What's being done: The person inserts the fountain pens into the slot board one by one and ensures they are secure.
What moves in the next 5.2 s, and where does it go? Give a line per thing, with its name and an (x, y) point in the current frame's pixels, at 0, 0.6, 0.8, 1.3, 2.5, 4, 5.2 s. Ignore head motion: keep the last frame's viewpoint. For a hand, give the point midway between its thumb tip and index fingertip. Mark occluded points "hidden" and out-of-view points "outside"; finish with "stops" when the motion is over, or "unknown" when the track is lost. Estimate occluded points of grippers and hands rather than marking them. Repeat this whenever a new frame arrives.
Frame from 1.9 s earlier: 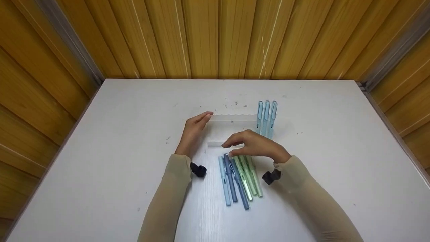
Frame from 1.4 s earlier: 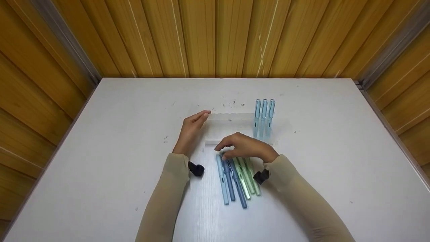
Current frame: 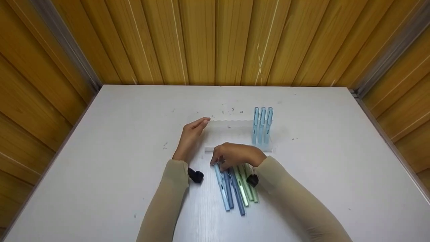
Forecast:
light blue fountain pen: (222, 187) (217, 188) (213, 189) (212, 187) (220, 172) (240, 142) (249, 128)
right hand: (220, 171) (220, 171) (221, 171) (222, 168) (230, 153) (246, 124) (255, 112)

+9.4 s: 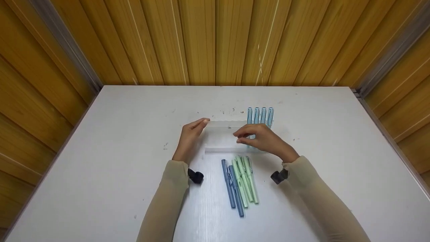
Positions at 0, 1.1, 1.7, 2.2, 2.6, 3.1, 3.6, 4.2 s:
dark blue fountain pen: (228, 184) (228, 184) (229, 187) (223, 189) (219, 191) (218, 190) (217, 183) (219, 176)
right hand: (239, 142) (226, 166) (224, 169) (224, 169) (225, 171) (225, 168) (225, 163) (230, 157)

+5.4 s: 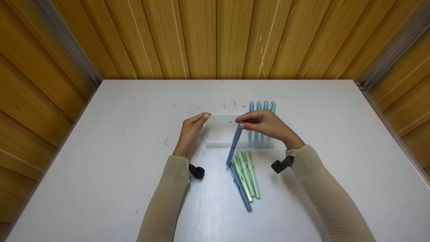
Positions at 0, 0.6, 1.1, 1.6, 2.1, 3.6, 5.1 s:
dark blue fountain pen: (234, 143) (242, 132) (245, 125) stops
right hand: (242, 127) (248, 115) (252, 108) (253, 105) (252, 107) (248, 108) (247, 109)

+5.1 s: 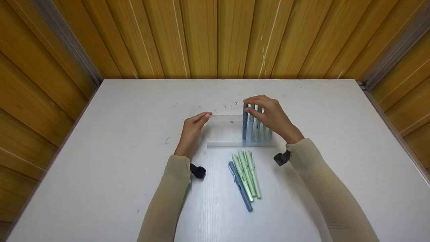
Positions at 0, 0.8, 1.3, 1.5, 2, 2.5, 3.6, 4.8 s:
dark blue fountain pen: (241, 186) (241, 186) (241, 186) (241, 186) (239, 189) (240, 189) (241, 191) (239, 174)
right hand: (248, 108) (237, 142) (233, 160) (233, 163) (230, 170) (229, 174) (229, 177) (231, 158)

